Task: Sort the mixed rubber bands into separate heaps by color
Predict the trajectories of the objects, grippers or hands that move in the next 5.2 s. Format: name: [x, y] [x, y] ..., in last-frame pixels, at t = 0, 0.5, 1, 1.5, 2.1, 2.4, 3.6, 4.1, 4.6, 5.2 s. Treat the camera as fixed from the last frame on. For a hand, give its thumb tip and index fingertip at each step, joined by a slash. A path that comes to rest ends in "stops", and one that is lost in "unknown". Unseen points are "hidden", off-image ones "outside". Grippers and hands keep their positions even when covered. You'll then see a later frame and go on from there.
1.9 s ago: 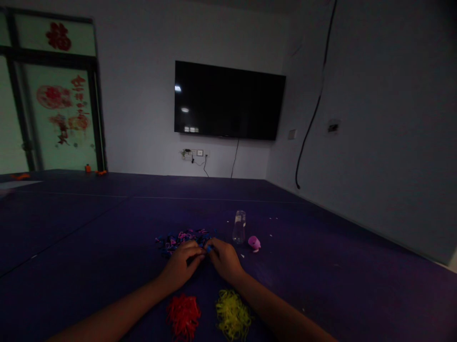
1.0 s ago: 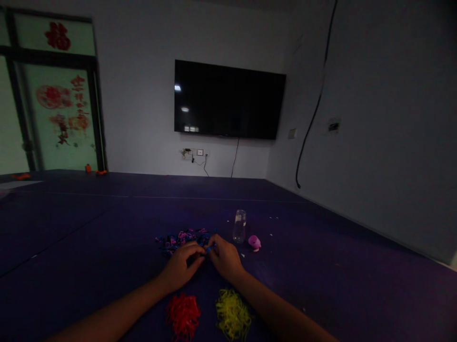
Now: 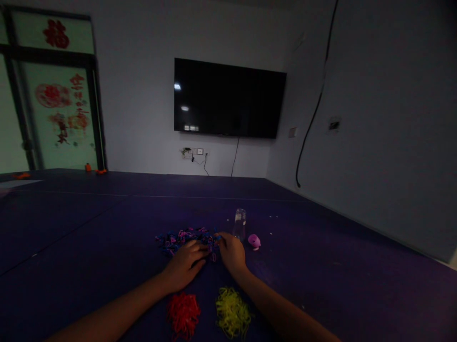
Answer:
small bunch of blue rubber bands: [218, 237] [214, 243] [213, 248] [212, 249] [213, 249] [210, 246] [206, 254] stops
left hand: [205, 263]/[215, 256] [204, 260]/[209, 257] [201, 253]/[203, 258] [199, 252]/[203, 254] [200, 254]/[204, 255] [200, 253]/[204, 252] [196, 254]/[200, 257] [198, 255]/[200, 259] [198, 254]/[202, 255] [198, 253]/[202, 254]
right hand: [221, 239]/[214, 237] [218, 245]/[213, 245] [218, 251]/[216, 254] [216, 250]/[213, 252] [219, 249]/[211, 248] [214, 251]/[206, 249] [206, 257]/[201, 254] stops

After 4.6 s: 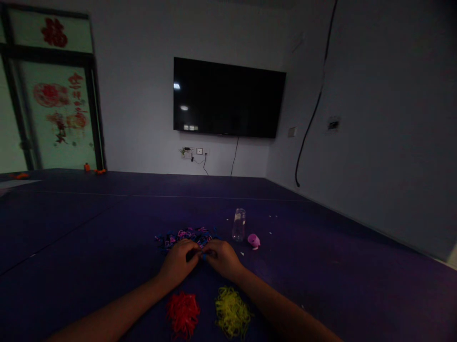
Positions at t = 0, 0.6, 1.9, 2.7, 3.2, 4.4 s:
right hand: [206, 257]/[199, 255] [208, 256]/[198, 254] [207, 253]/[205, 252] [208, 252]/[200, 251] [210, 255]/[201, 252] [208, 245]/[200, 244]

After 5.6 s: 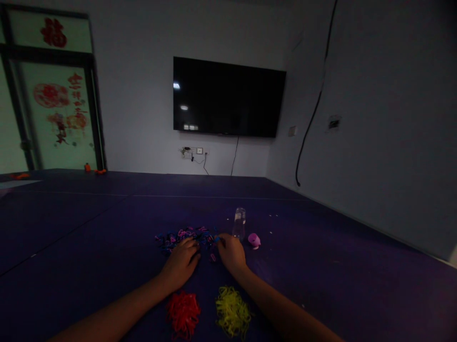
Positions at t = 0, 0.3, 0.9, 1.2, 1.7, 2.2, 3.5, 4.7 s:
small bunch of blue rubber bands: [217, 239] [214, 241] [211, 243] [210, 244] [210, 243] [209, 243] [208, 246] [206, 252]
right hand: [219, 241]/[215, 245] [216, 241]/[212, 247] [214, 244]/[208, 244] [213, 246]/[211, 249] [214, 246]/[213, 250] [212, 245]/[210, 247] [212, 251]/[203, 244] [209, 255]/[202, 251]

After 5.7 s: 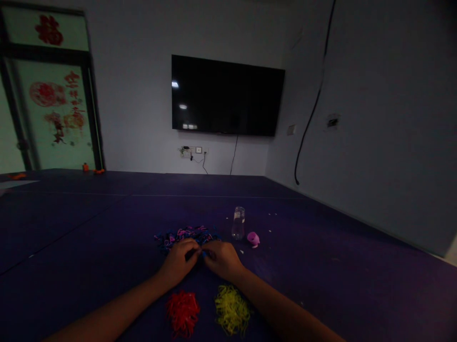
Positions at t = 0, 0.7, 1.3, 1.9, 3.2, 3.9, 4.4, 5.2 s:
small bunch of blue rubber bands: [204, 254] [204, 252] [210, 244] [209, 244] [207, 250] [206, 249] stops
left hand: [199, 252]/[202, 257] [199, 251]/[202, 252] [186, 249]/[193, 244] [187, 249]/[195, 243] [198, 254]/[206, 249] [200, 255]/[206, 250] [201, 254]/[205, 251] [204, 261]/[208, 256]
right hand: [208, 257]/[199, 253] [206, 254]/[203, 254] [213, 246]/[208, 248] [212, 246]/[208, 247] [207, 256]/[204, 253] [209, 251]/[204, 251] [210, 248]/[206, 249] [212, 250]/[202, 246]

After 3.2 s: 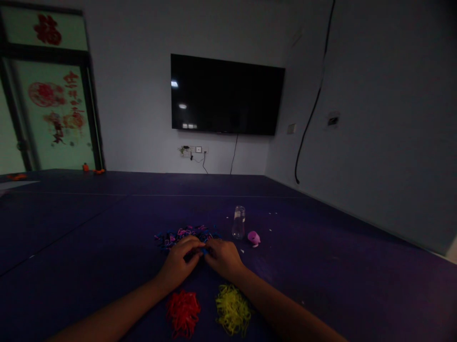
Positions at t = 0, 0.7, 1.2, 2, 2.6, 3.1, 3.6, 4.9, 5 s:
small bunch of blue rubber bands: [207, 250] [207, 248] [208, 245] [209, 245] [213, 242] [216, 238] stops
left hand: [198, 253]/[206, 248] [200, 254]/[206, 250] [201, 254]/[205, 250] [205, 260]/[209, 255] [203, 255]/[209, 249] [204, 263]/[212, 258] [204, 263]/[210, 254] [205, 258]/[210, 253] [204, 258]/[210, 253]
right hand: [208, 255]/[204, 252] [209, 251]/[204, 250] [210, 248]/[206, 249] [213, 250]/[203, 245] [216, 245]/[209, 243] [219, 240]/[214, 242] stops

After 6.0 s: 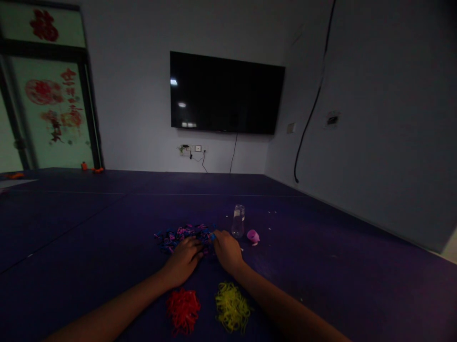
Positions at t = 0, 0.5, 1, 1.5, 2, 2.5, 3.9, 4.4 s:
small bunch of blue rubber bands: [212, 237] [210, 240] [210, 241] [210, 241] [210, 238] [211, 237] [206, 246] [204, 250]
left hand: [202, 255]/[208, 250] [199, 254]/[205, 252] [200, 254]/[207, 249] [199, 257]/[206, 250] [202, 249]/[210, 238] [201, 252]/[211, 239] [200, 248]/[202, 253] [198, 249]/[201, 250]
right hand: [216, 239]/[212, 242] [213, 243]/[210, 244] [213, 243]/[209, 243] [214, 243]/[210, 244] [214, 241]/[208, 237] [213, 240]/[204, 235] [207, 248]/[202, 247] [205, 251]/[200, 250]

